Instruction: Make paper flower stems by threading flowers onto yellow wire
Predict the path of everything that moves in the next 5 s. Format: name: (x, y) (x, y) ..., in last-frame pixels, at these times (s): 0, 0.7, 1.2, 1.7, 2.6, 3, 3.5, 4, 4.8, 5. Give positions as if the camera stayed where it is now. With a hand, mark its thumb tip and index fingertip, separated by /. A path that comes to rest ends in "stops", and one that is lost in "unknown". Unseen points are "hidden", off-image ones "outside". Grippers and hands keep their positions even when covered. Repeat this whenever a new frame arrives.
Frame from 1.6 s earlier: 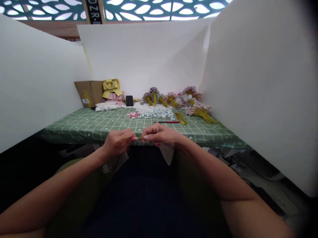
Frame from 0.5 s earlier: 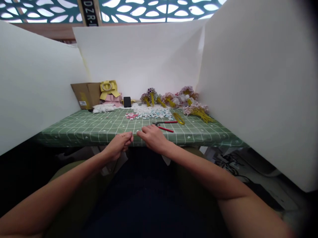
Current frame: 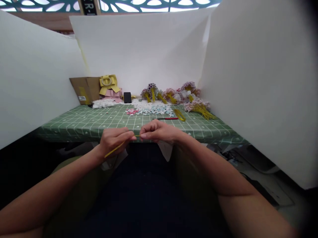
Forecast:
yellow wire stem with white flower: (127, 141) (127, 138) (134, 132) (133, 134) (134, 130) (132, 134) (134, 132) stops
left hand: (134, 136)/(131, 137) (134, 135)/(131, 138) (134, 129)/(132, 139) stops
right hand: (139, 136)/(141, 140) (140, 135)/(142, 140) (142, 133)/(141, 135) (143, 131)/(141, 133) (145, 132)/(142, 133) (141, 133)/(142, 138) (142, 134)/(141, 137) (145, 132)/(142, 133) (145, 131)/(141, 133) (143, 133)/(143, 137)

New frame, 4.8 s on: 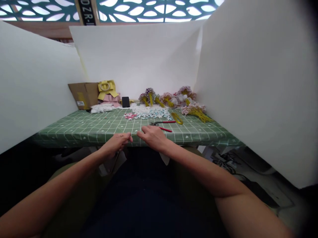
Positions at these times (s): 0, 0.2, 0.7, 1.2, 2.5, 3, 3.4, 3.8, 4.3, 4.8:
left hand: (132, 133)/(131, 142) (131, 135)/(128, 143) (131, 132)/(131, 141) (130, 135)/(126, 141) (130, 136)/(128, 140) (131, 132)/(130, 141) (129, 133)/(125, 139) (128, 130)/(128, 139) (126, 128)/(129, 138) (128, 133)/(125, 140)
right hand: (143, 135)/(140, 136) (141, 137)/(142, 140) (144, 135)/(141, 136) (140, 137)/(141, 141) (141, 138)/(140, 143) (144, 135)/(142, 136) (141, 136)/(141, 141) (143, 135)/(142, 137) stops

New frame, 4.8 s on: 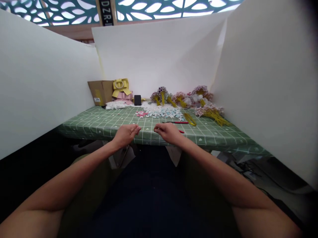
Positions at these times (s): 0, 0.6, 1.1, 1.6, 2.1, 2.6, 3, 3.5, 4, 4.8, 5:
left hand: (141, 130)/(137, 138) (142, 131)/(138, 136) (140, 128)/(138, 135) (139, 126)/(139, 135) (139, 128)/(136, 136) (139, 129)/(136, 132) (139, 127)/(138, 135) (138, 127)/(137, 136) (137, 126)/(137, 131) stops

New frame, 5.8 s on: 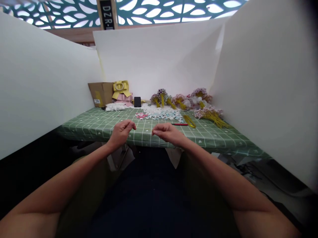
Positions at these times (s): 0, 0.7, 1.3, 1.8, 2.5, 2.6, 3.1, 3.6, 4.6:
left hand: (135, 123)/(135, 130) (136, 123)/(139, 128) (136, 123)/(139, 129) (136, 123)/(138, 128) (134, 121)/(136, 127) (133, 118)/(135, 124) (136, 124)/(137, 130) (136, 124)/(137, 131) (133, 120)/(136, 124)

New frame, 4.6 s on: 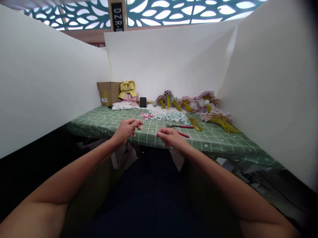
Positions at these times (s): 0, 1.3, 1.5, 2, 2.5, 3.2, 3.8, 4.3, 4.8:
yellow wire stem with white flower: (149, 129) (145, 130) (147, 129) (145, 130) (146, 128) (145, 129) (144, 128) (145, 125) (142, 132)
left hand: (140, 120)/(143, 124) (137, 119)/(139, 122) (139, 122)/(140, 126) (138, 120)/(138, 124) (137, 115)/(139, 118) (136, 115)/(138, 118) (134, 112)/(137, 115) (134, 112)/(137, 115) (137, 116)/(139, 118)
right hand: (157, 133)/(158, 137) (154, 138)/(153, 140) (159, 137)/(156, 137) (154, 138)/(154, 139) (154, 139)/(152, 143) (154, 141)/(153, 145) (153, 141)/(152, 144) (156, 137)/(154, 139) (148, 145)/(148, 149)

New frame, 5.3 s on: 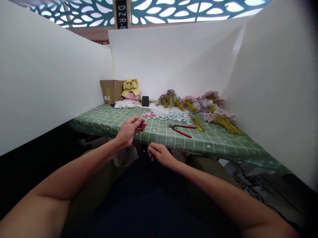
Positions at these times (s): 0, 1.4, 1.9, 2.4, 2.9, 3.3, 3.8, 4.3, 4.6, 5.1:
red-handled pliers: (179, 129) (179, 129) (179, 129) (181, 129) (158, 129) (163, 140) (171, 149) (173, 146) (173, 149) (172, 152)
yellow wire stem with white flower: (148, 136) (150, 142) (140, 142) (147, 141) (143, 146) (145, 152) (147, 160) (145, 152) (156, 141) (156, 140)
left hand: (142, 119)/(143, 122) (148, 129)/(148, 131) (144, 123)/(144, 125) (152, 135)/(152, 138) (154, 131)/(157, 129) (158, 139)/(158, 146) (158, 142)/(162, 145) (157, 138)/(159, 140) (159, 141)/(161, 143) (158, 139)/(160, 143)
right hand: (148, 148)/(150, 154) (150, 149)/(153, 153) (151, 145)/(153, 145) (183, 131)/(182, 130) (168, 125)/(173, 132) (165, 145)/(155, 139) (168, 150)/(161, 141) (171, 152)/(171, 140) (169, 155)/(168, 143) (167, 157)/(166, 149)

